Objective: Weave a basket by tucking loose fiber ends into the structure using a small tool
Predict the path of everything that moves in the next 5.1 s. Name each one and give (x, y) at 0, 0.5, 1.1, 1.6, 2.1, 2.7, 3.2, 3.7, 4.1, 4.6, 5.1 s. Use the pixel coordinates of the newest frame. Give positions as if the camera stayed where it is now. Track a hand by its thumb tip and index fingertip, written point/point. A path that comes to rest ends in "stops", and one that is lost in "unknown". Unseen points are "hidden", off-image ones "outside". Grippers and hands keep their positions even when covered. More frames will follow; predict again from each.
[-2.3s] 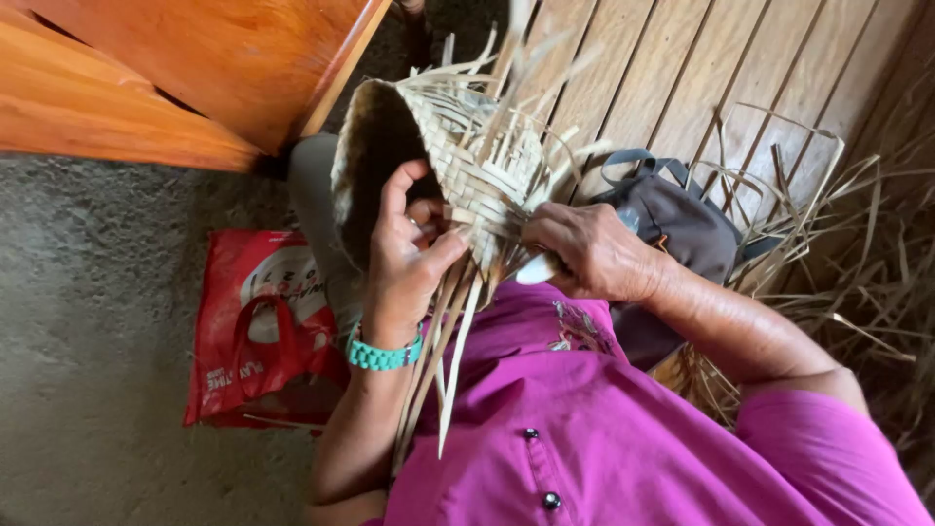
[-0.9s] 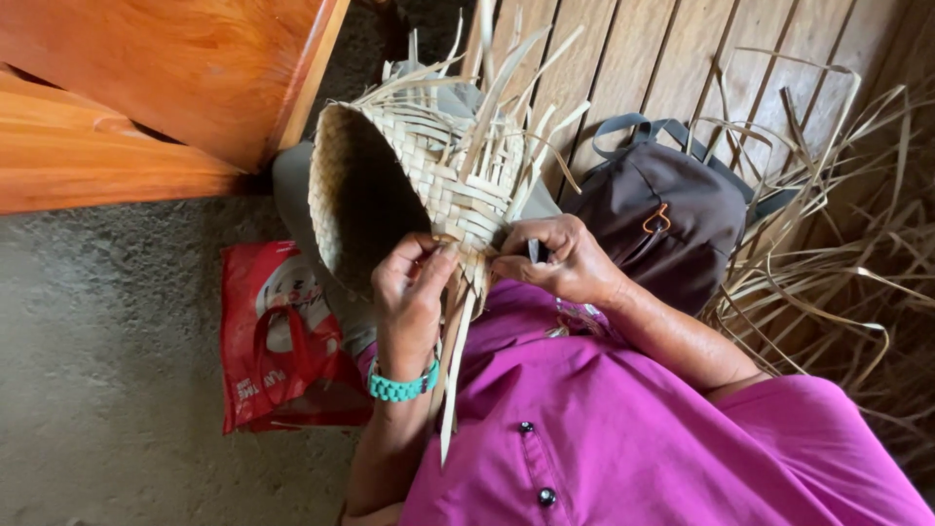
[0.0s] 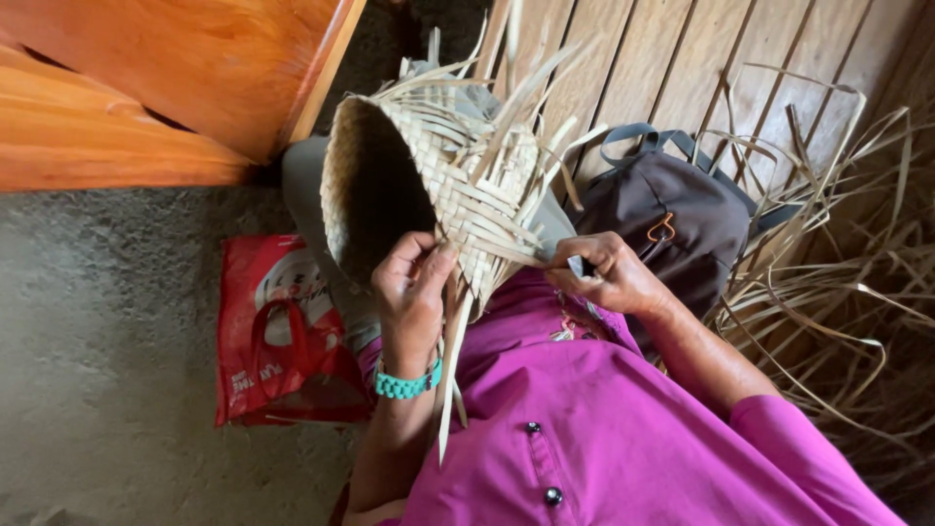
woven straw basket: (427, 190) (423, 194) (428, 189) (416, 189) (426, 195) (422, 185) (434, 188) (405, 211) (403, 191) (411, 181) (404, 184)
small folding knife: (579, 267) (545, 244) (517, 247) (487, 244) (495, 247) (457, 253) (444, 249) (484, 236) (479, 230) (459, 225) (460, 251)
left hand: (455, 247)/(454, 254) (466, 264)/(434, 225) (453, 243)/(447, 239) (454, 256)/(451, 250) (456, 260)/(455, 263) (340, 257)/(335, 257) (261, 404)/(244, 377) (198, 268)/(197, 255) (434, 261)/(446, 268) (408, 298)/(414, 282) (455, 270)/(447, 268)
right hand: (550, 275)/(558, 281) (535, 244)/(525, 224) (499, 257)/(503, 240) (479, 244)/(467, 222) (502, 246)/(459, 225) (456, 251)/(440, 242) (445, 252)/(423, 228) (485, 229)/(471, 218) (471, 217)/(462, 211) (454, 221)/(446, 216) (446, 279)/(432, 250)

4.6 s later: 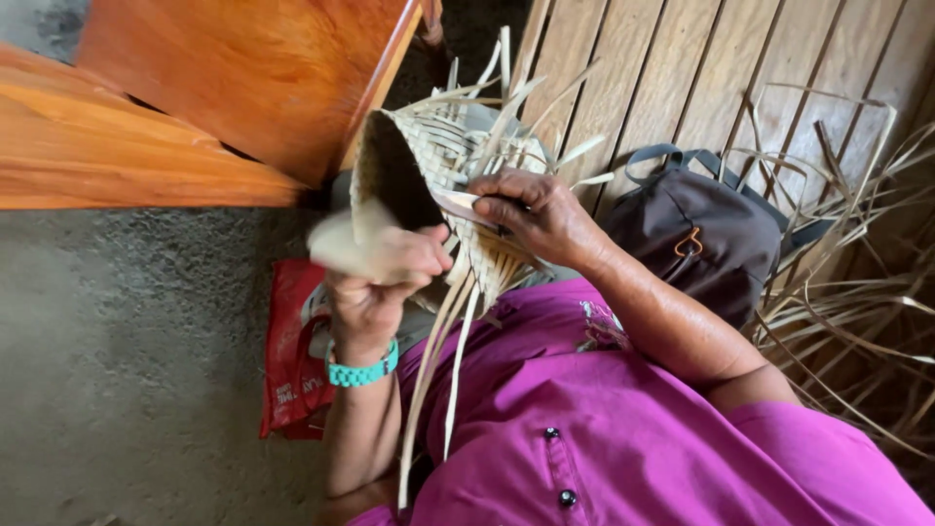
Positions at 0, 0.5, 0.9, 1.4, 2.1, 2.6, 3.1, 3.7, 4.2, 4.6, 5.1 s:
woven straw basket: (444, 187) (438, 189) (448, 196) (444, 192) (446, 193) (424, 194) (426, 199) (426, 199) (439, 200) (440, 205) (436, 207)
small folding knife: (485, 215) (485, 233) (536, 235) (538, 257) (602, 230) (501, 274) (532, 236) (560, 225) (524, 259) stops
left hand: (438, 268)/(444, 258) (480, 246)/(474, 249) (464, 259)/(457, 267) (474, 258)/(466, 256) (457, 258)/(451, 254) (416, 311)/(409, 315) (227, 412)/(231, 416) (145, 418)/(140, 417) (468, 260)/(464, 249) (462, 254)/(463, 255) (462, 256)/(465, 260)
right hand: (481, 210)/(474, 207) (473, 257)/(461, 234) (527, 237)/(519, 217) (535, 264)/(522, 252) (596, 232)/(589, 202) (491, 310)/(493, 256) (520, 228)/(523, 202) (558, 247)/(558, 211) (505, 277)/(504, 246) (504, 276)/(497, 248) (507, 273)/(493, 244)

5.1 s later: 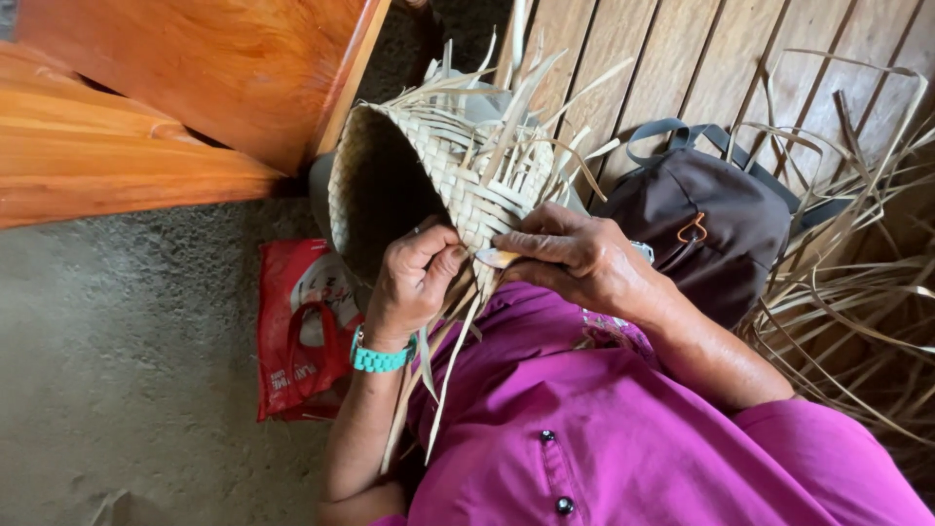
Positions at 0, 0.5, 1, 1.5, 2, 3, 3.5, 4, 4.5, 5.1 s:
small folding knife: (523, 259) (524, 259) (514, 255) (519, 255) (514, 251) (518, 250) (521, 246) (521, 247) (522, 246) (506, 244)
left hand: (460, 248)/(464, 252) (463, 259)/(461, 254) (459, 255)/(458, 245) (454, 256)/(454, 251) (452, 254)/(449, 242) (414, 282)/(412, 283) (419, 262)/(414, 261) (429, 264)/(425, 263) (446, 255)/(443, 256) (459, 243)/(428, 225)
right hand: (508, 271)/(493, 240) (510, 273)/(491, 240) (499, 269)/(488, 240) (499, 268)/(486, 239) (493, 268)/(485, 240) (497, 268)/(485, 242) (496, 266)/(488, 238) (496, 267)/(486, 240) (496, 269)/(487, 240) (470, 263)/(474, 251)

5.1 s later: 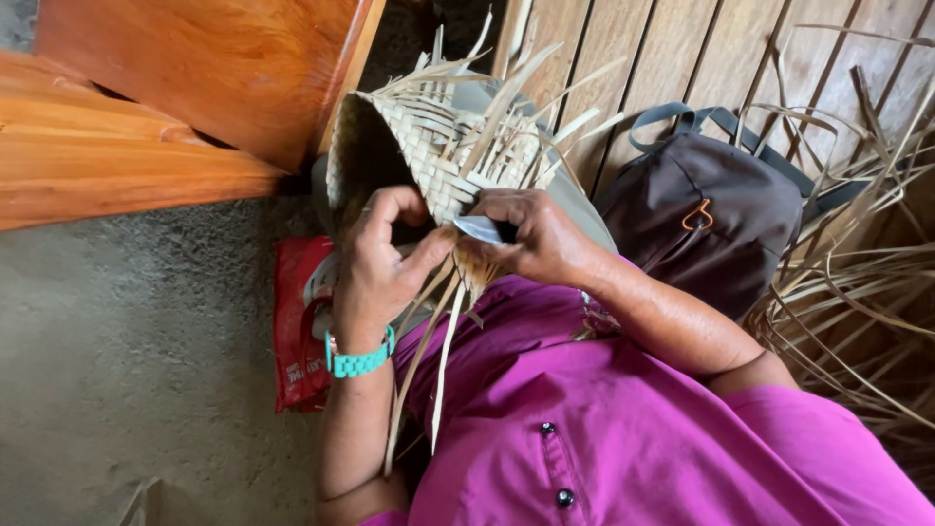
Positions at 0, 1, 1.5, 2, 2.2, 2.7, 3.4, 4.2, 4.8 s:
woven straw basket: (431, 167) (418, 177) (410, 176) (422, 183) (424, 165) (417, 165) (421, 167) (417, 162) (422, 168)
small folding knife: (503, 231) (543, 222) (633, 264) (604, 306) (526, 232) (518, 239) (506, 243) (510, 231) (517, 236)
left hand: (454, 231)/(424, 214) (434, 218)/(419, 256) (429, 216)/(426, 247) (476, 237)/(453, 257) (433, 225)/(444, 251) (446, 234)/(439, 250) (439, 232)/(444, 259) (449, 230)/(453, 250) (446, 237)/(453, 256)
right hand: (467, 251)/(471, 239) (515, 248)/(525, 248) (606, 283)/(609, 280) (555, 342)/(574, 334) (515, 241)/(506, 217) (478, 245)/(481, 234) (480, 243)/(482, 233) (482, 245)/(489, 235) (488, 248)/(486, 233)

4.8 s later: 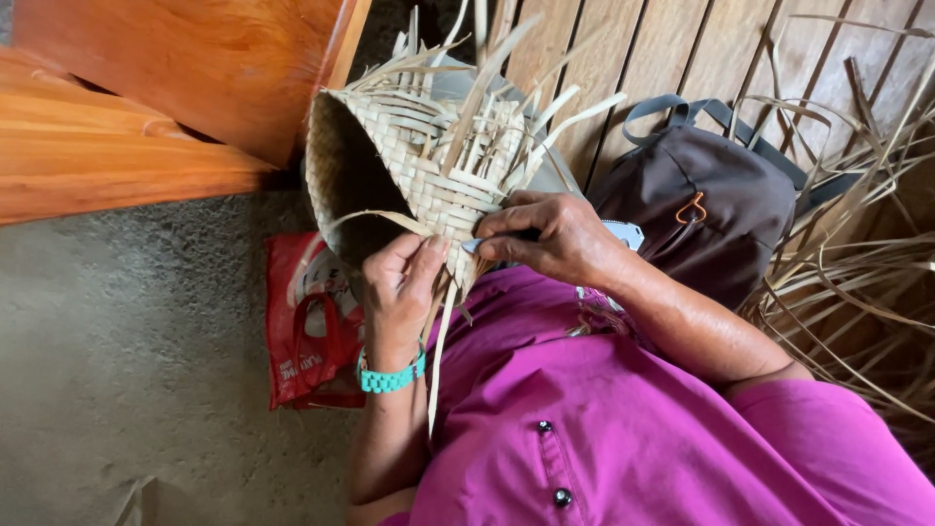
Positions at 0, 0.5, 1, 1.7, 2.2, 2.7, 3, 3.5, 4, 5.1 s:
small folding knife: (511, 240) (502, 239) (498, 240) (498, 237) (501, 240) (504, 236) (504, 234) (496, 235) stops
left hand: (440, 241)/(447, 260) (439, 241)/(443, 262) (440, 234)/(440, 255) (449, 235)/(445, 241) (441, 248)/(463, 246) (437, 243)/(445, 245) (424, 238)/(436, 253) (439, 241)/(434, 246) (440, 234)/(436, 236) (416, 247)/(414, 251)

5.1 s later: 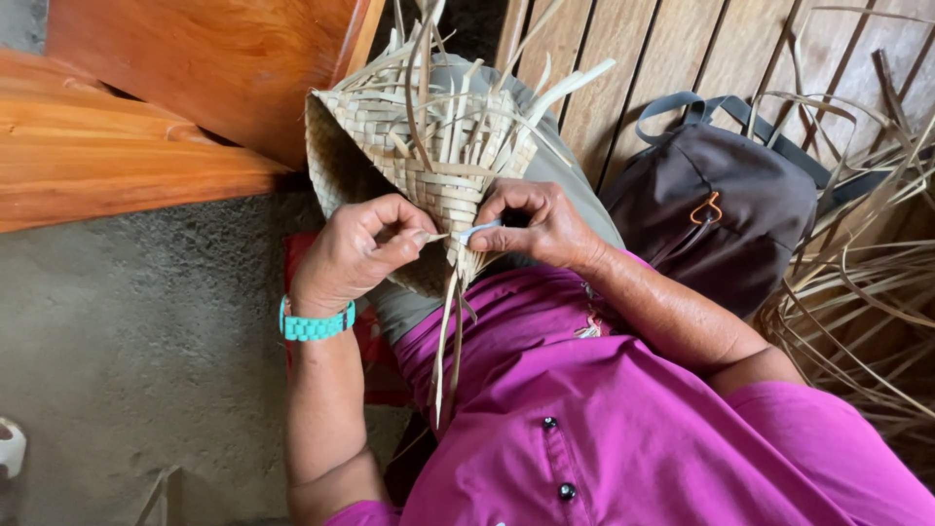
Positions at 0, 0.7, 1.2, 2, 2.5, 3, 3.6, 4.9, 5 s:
woven straw basket: (413, 155) (419, 151) (419, 150) (415, 155) (403, 162) (393, 162) (404, 155) (446, 181) (430, 181)
small folding knife: (501, 224) (501, 222) (505, 228) (517, 258) (515, 203) (512, 209) (537, 244) (550, 285) (530, 295)
left hand: (423, 240)/(421, 244) (429, 230)/(428, 228) (442, 230)/(434, 229) (453, 228)/(399, 163) (464, 242)/(421, 171) (448, 226)/(406, 160) (450, 231)/(392, 171) (461, 249)/(451, 257) (448, 243)/(451, 233)
right hand: (474, 250)/(483, 234) (474, 249)/(476, 233) (476, 262)/(473, 229) (494, 280)/(474, 239) (460, 252)/(466, 232) (453, 270)/(454, 227) (482, 257)/(498, 240) (522, 294)/(506, 261) (485, 302)/(475, 246)

